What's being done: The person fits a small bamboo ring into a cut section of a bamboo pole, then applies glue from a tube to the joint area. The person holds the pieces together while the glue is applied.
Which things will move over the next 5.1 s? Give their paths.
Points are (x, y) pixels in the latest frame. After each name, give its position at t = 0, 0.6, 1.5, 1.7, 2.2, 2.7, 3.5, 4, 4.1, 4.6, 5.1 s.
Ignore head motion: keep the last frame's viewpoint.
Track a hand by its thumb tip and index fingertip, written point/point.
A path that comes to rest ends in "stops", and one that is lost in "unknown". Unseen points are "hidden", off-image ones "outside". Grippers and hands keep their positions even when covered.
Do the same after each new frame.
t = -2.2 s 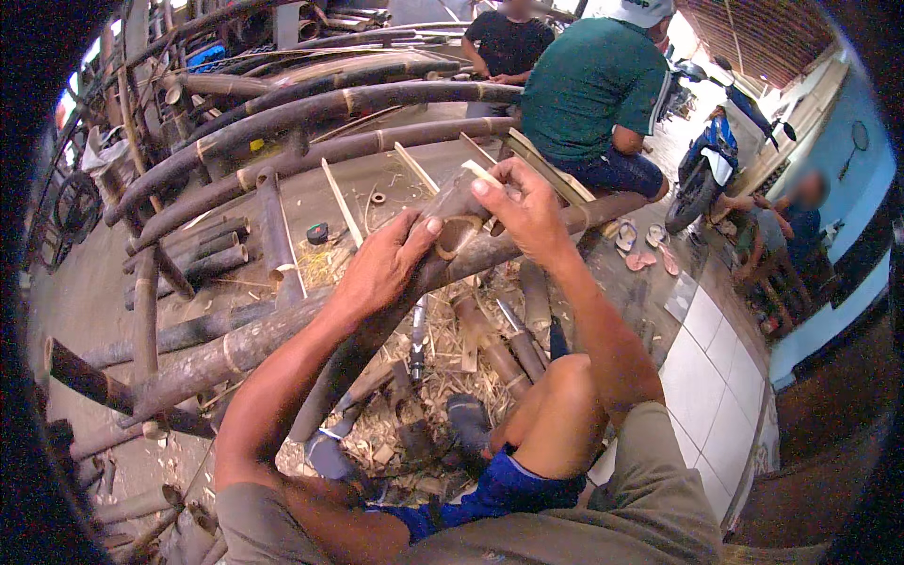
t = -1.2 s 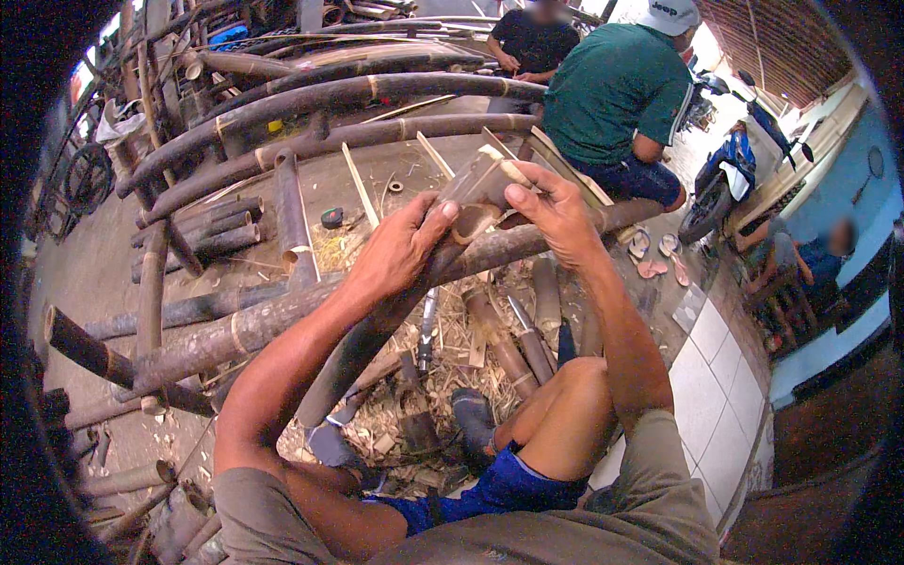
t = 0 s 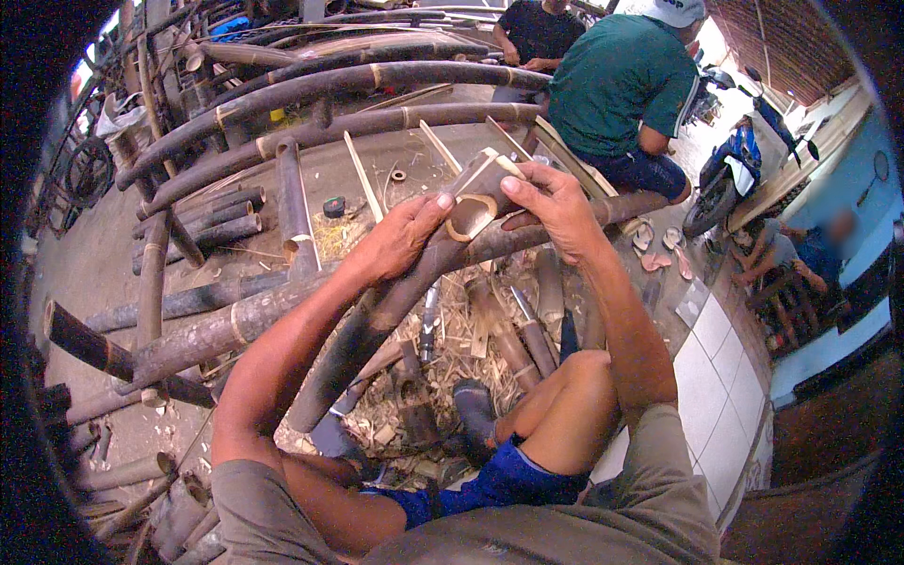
dark bamboo pole with an oval hole: (394, 290) (392, 298) (388, 303) (387, 303) (392, 307) (395, 307) (398, 317) (398, 317) (397, 318) (386, 318) (377, 317)
left hand: (446, 198)/(454, 212) (442, 206)/(455, 233) (440, 213)/(448, 237) (441, 215)/(448, 237) (444, 218)/(453, 239) (444, 218)/(457, 242) (451, 234)/(449, 239) (446, 235)/(456, 250) (436, 230)/(453, 254) (431, 230)/(446, 258) (416, 213)/(425, 244)
right hand: (508, 184)/(498, 180) (496, 188)/(491, 196) (496, 200)/(497, 218) (497, 201)/(495, 207) (501, 208)/(491, 199) (505, 213)/(500, 199) (513, 221)/(500, 205) (506, 222)/(495, 205) (506, 221)/(496, 212) (503, 225)/(496, 220) (512, 225)/(496, 212)

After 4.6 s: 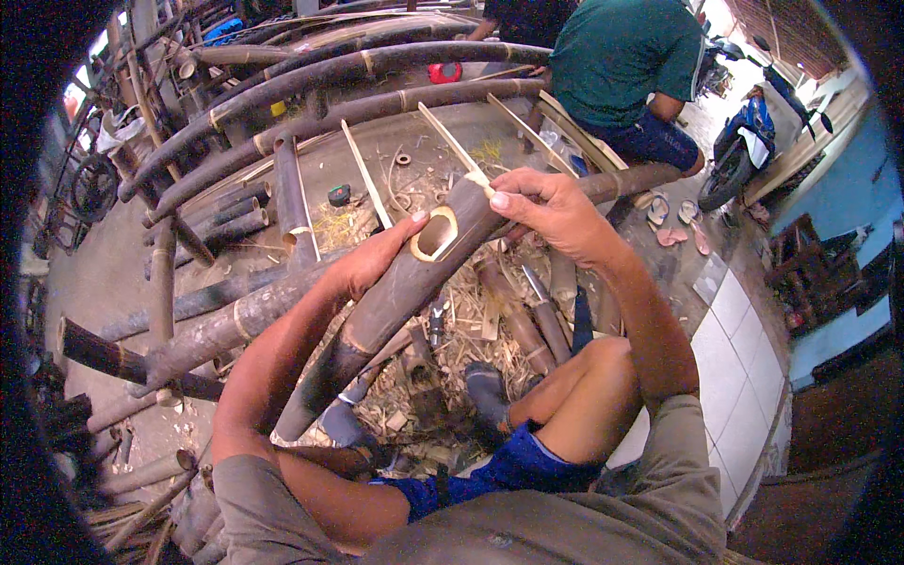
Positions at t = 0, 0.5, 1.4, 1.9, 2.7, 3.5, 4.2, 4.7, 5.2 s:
dark bamboo pole with an oval hole: (381, 305) (365, 306) (380, 393) (370, 432) (359, 434) (357, 431) (354, 433) (356, 439) (358, 439)
left hand: (423, 212)/(444, 240) (400, 197)/(418, 227) (413, 317)/(427, 334) (410, 376)/(414, 393) (422, 401)/(408, 374) (417, 388)/(408, 375) (416, 399)/(407, 375) (420, 412)/(411, 371) (425, 407)/(411, 377)
right hand: (495, 203)/(490, 198) (497, 202)/(484, 190) (470, 316)/(468, 313) (448, 378)/(446, 382) (439, 372)/(440, 376) (441, 366)/(442, 372) (437, 364)/(441, 370) (446, 372)/(450, 374) (454, 381)/(453, 380)

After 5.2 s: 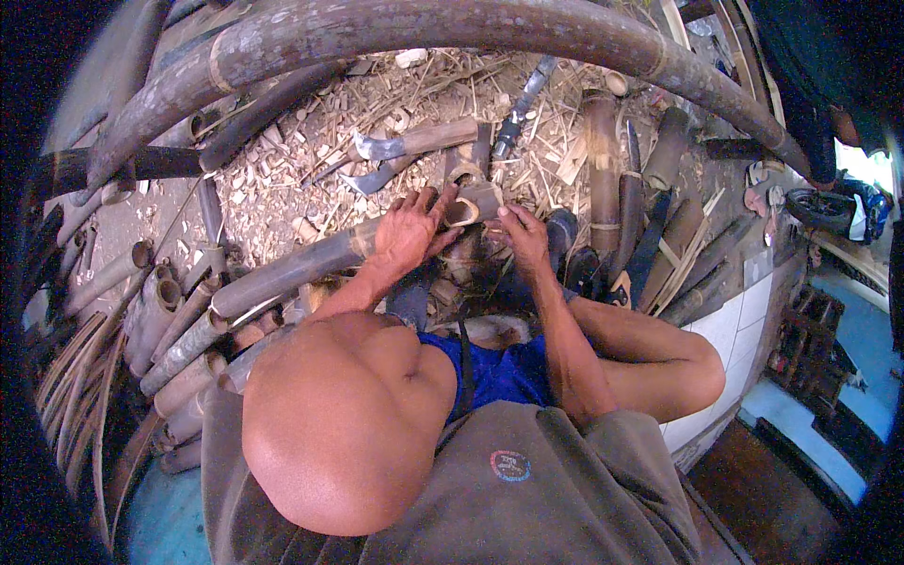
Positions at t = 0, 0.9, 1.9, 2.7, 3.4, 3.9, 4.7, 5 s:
dark bamboo pole with an oval hole: (353, 246) (356, 245) (353, 243) (351, 241) (352, 242) (367, 225) (448, 243) (506, 240)
left hand: (455, 231)/(452, 186) (455, 232)/(454, 188) (451, 226)/(452, 180) (450, 227)/(455, 185) (451, 232)/(455, 187) (459, 215)/(456, 170) (563, 221)/(550, 161) (629, 225)/(600, 143)
right hand: (500, 209)/(496, 205) (500, 208)/(494, 205) (488, 201)/(483, 200) (489, 202)/(484, 200) (488, 205)/(482, 204) (515, 180)/(500, 180) (645, 195)/(610, 149) (749, 239)/(718, 166)

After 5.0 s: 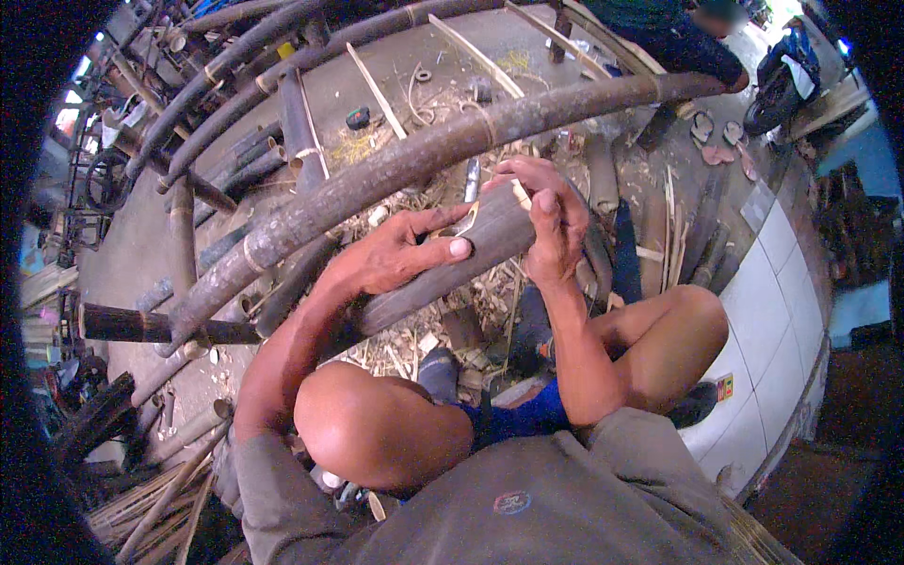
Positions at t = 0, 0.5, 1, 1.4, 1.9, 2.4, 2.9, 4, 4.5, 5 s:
dark bamboo pole with an oval hole: (404, 294) (424, 306) (364, 282) (326, 291) (445, 389) (500, 372) (477, 373) (490, 380) (502, 385) (503, 386)
left hand: (468, 250)/(464, 215) (510, 274)/(512, 190) (506, 236)/(471, 135) (438, 203)/(400, 124) (501, 311)/(473, 274) (538, 318)/(518, 284) (501, 287)/(515, 300) (521, 304)/(537, 320) (546, 331)/(534, 308) (550, 352)/(536, 305)
right hand: (544, 196)/(510, 173) (676, 210)/(589, 206) (723, 146)/(592, 76) (631, 44)/(463, 54) (556, 245)/(520, 220) (537, 284)/(563, 253) (510, 295)/(527, 265) (552, 321)/(548, 300) (558, 314)/(560, 296) (575, 324)/(564, 287)

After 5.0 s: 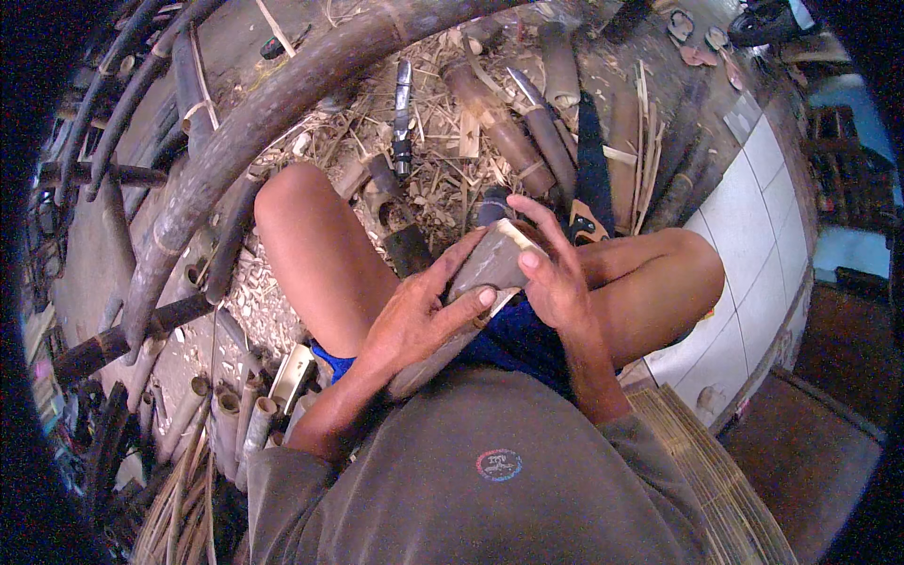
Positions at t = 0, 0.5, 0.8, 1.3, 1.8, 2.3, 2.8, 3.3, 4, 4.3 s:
dark bamboo pole with an oval hole: (441, 336) (436, 326) (435, 326) (433, 325) (426, 317) stops
left hand: (491, 295)/(474, 231) (480, 269)/(461, 225) (486, 273)/(469, 225) (487, 270)/(471, 226) (473, 255)/(465, 220) (458, 236)/(471, 232) (459, 234)/(469, 220) (454, 230)/(458, 214) (470, 243)/(476, 189) (470, 240)/(476, 192)
right hand: (523, 255)/(510, 204) (510, 240)/(499, 215) (518, 239)/(502, 219) (516, 234)/(499, 216) (500, 224)/(490, 212) (517, 222)/(498, 207) (510, 224)/(498, 212) (507, 223)/(496, 208) stops

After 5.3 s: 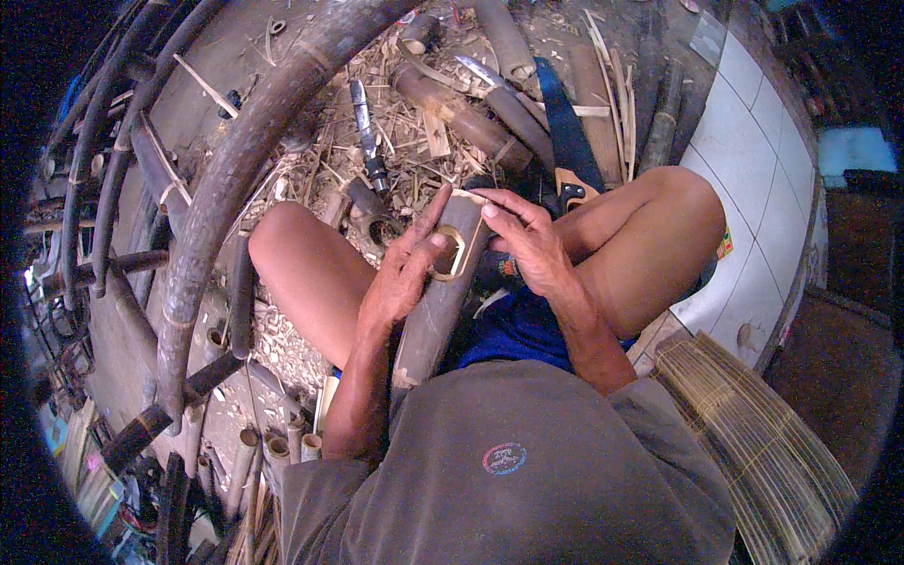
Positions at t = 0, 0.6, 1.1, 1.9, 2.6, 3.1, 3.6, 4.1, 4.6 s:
left hand: (442, 233)/(444, 189) (454, 224)/(445, 184) (460, 227)/(449, 187) (460, 225)/(449, 185) (452, 217)/(448, 183) (431, 212)/(452, 185) (442, 215)/(454, 185) (454, 219)/(454, 184) (456, 221)/(444, 183)

